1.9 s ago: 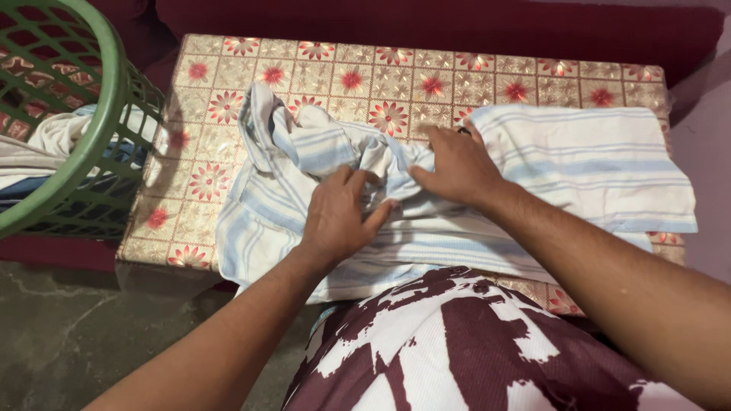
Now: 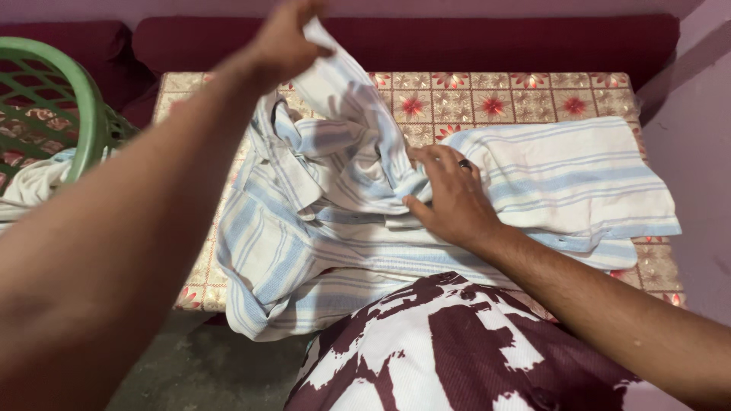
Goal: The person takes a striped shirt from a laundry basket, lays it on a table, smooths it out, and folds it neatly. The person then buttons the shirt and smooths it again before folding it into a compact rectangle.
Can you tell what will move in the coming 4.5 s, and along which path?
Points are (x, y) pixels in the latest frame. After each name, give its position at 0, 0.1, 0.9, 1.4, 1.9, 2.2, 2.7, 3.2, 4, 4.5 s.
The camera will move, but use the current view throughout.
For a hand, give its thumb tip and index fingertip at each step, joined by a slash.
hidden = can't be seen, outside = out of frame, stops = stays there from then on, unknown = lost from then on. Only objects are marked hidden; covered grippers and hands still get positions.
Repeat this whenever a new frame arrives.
white and blue striped shirt: (411, 223) (412, 221) (420, 210) (424, 196) (419, 187) (416, 179) (399, 164) (367, 158) (377, 163) (389, 169)
left hand: (339, 69)/(338, 25) (343, 101)/(342, 73) (278, 60)/(255, 57) (295, 59)/(266, 12) (248, 114)/(211, 122) (229, 121)/(218, 146) (204, 156)/(192, 165) (141, 181)/(145, 197) (267, 170)/(250, 145) (240, 146)/(237, 144)
right hand: (407, 201)/(415, 153) (417, 188)/(430, 145) (526, 138)/(540, 122) (541, 114)/(564, 72) (564, 201)/(608, 182) (556, 214)/(625, 202) (544, 215)/(573, 212) (510, 176)/(516, 163) (560, 177)/(578, 197) (598, 201)/(605, 194)

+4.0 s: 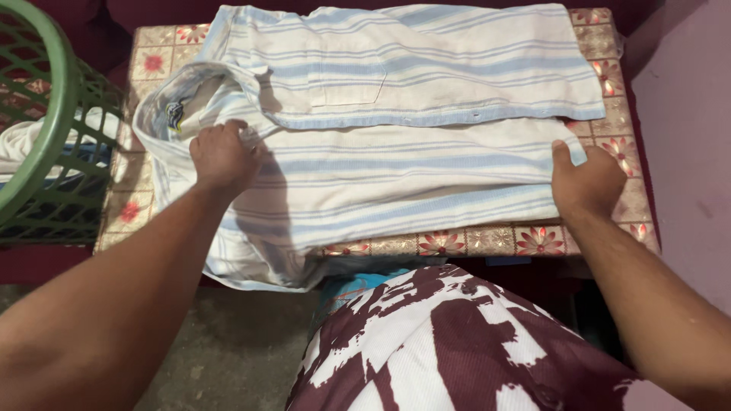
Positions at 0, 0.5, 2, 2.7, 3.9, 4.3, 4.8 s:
white and blue striped shirt: (371, 137) (384, 143) (386, 137) (392, 139) (390, 166) (382, 167) (379, 165)
left hand: (258, 149)/(239, 123) (228, 124)/(225, 123) (372, 186)/(367, 157) (393, 202)/(381, 165) (466, 156)/(442, 144) (455, 120)/(466, 133) (487, 118)/(497, 120)
right hand: (558, 144)/(577, 164) (598, 167)/(604, 161) (570, 189)/(573, 186) (577, 217)/(595, 232) (541, 138)/(563, 116) (453, 183)/(449, 152) (549, 68)/(520, 88)

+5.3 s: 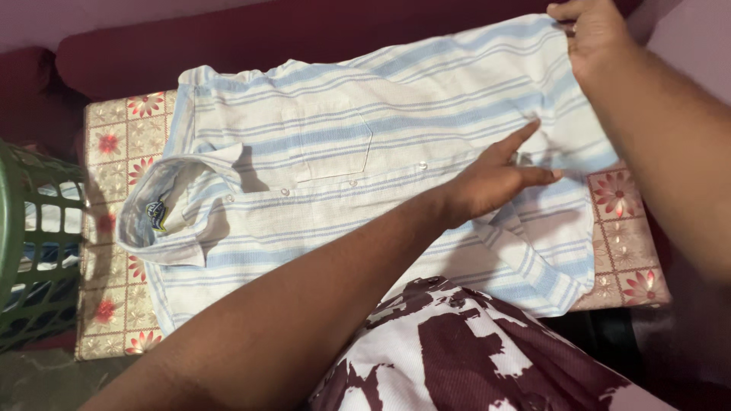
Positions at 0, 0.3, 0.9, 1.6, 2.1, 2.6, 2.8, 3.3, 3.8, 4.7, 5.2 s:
white and blue striped shirt: (365, 183) (366, 184) (373, 191) (387, 182) (399, 174) (407, 172) (406, 167) (405, 162) (398, 151) (427, 141) (414, 151)
left hand: (555, 171)/(536, 124) (528, 162)/(513, 121) (383, 104)/(372, 55) (312, 54)/(304, 33) (364, 61)/(362, 32) (423, 111)/(414, 72) (445, 162)/(436, 121) (456, 199)/(440, 152) (530, 146)/(541, 94) (446, 158)/(430, 115) (294, 171)/(269, 149)
right hand: (549, 10)/(554, 10) (532, 33)/(546, 39) (537, 36)/(543, 36) (605, 34)/(604, 37) (573, 63)/(593, 50) (543, 70)/(570, 31) (495, 135)/(510, 92) (525, 218)/(564, 169) (636, 170)/(652, 178) (648, 197)/(650, 203) (630, 194)/(643, 201)

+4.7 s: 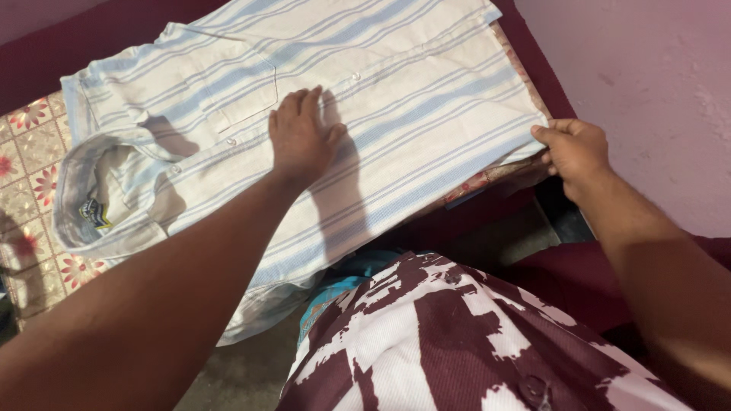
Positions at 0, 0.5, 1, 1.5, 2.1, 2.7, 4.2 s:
white and blue striped shirt: (320, 114) (305, 128) (295, 128) (263, 141) (266, 142) (274, 144) (288, 138)
left hand: (342, 128)/(315, 86) (183, 175)/(144, 158) (82, 223)/(25, 245) (16, 252)/outside (87, 159)/(68, 192) (72, 172)/(73, 190) (84, 180)/(86, 196)
right hand: (535, 129)/(539, 134) (520, 129)/(533, 133) (433, 126)/(457, 94) (384, 157)/(396, 126) (452, 96)/(483, 86) (464, 81)/(471, 90) (483, 59)/(493, 58)

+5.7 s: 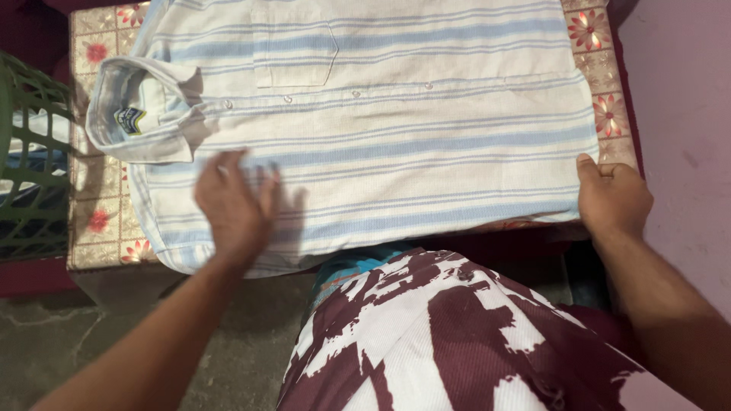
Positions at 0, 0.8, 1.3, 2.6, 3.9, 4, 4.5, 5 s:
white and blue striped shirt: (365, 105) (381, 84) (387, 89) (389, 76) (352, 80) stops
left hand: (276, 179)/(244, 152) (325, 215)/(348, 185) (326, 215)/(350, 163) (357, 218)/(341, 167) (394, 180)/(383, 116) (389, 187)/(377, 122) (385, 189)/(372, 123) (301, 155)/(268, 106)
right hand: (584, 161)/(592, 181) (578, 170)/(599, 136) (598, 154)/(601, 155) (600, 166)/(638, 155) (388, 173)/(394, 117) (401, 173)/(412, 114) (497, 142)/(530, 81) (515, 141)/(549, 83)

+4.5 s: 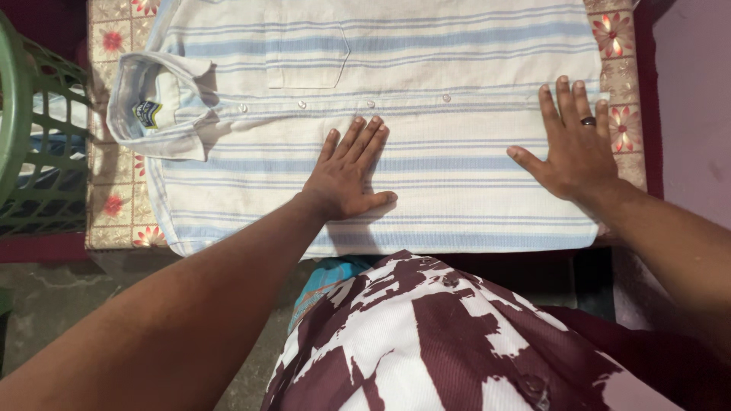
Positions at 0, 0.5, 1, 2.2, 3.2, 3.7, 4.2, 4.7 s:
white and blue striped shirt: (375, 105) (375, 105) (375, 105) (442, 158) (438, 148) (439, 161) (437, 160) (440, 153)
left hand: (394, 196)/(383, 128) (308, 160)/(275, 109) (298, 168)/(276, 131) (306, 128)/(322, 128) (324, 114)/(320, 115) (333, 124)/(327, 130) (335, 125)/(326, 133) (334, 132)/(331, 128)
right hand: (512, 150)/(549, 87) (531, 149)/(569, 89) (560, 152)/(602, 99) (338, 140)/(342, 132) (339, 152)/(345, 139) (335, 143)/(344, 135) stops

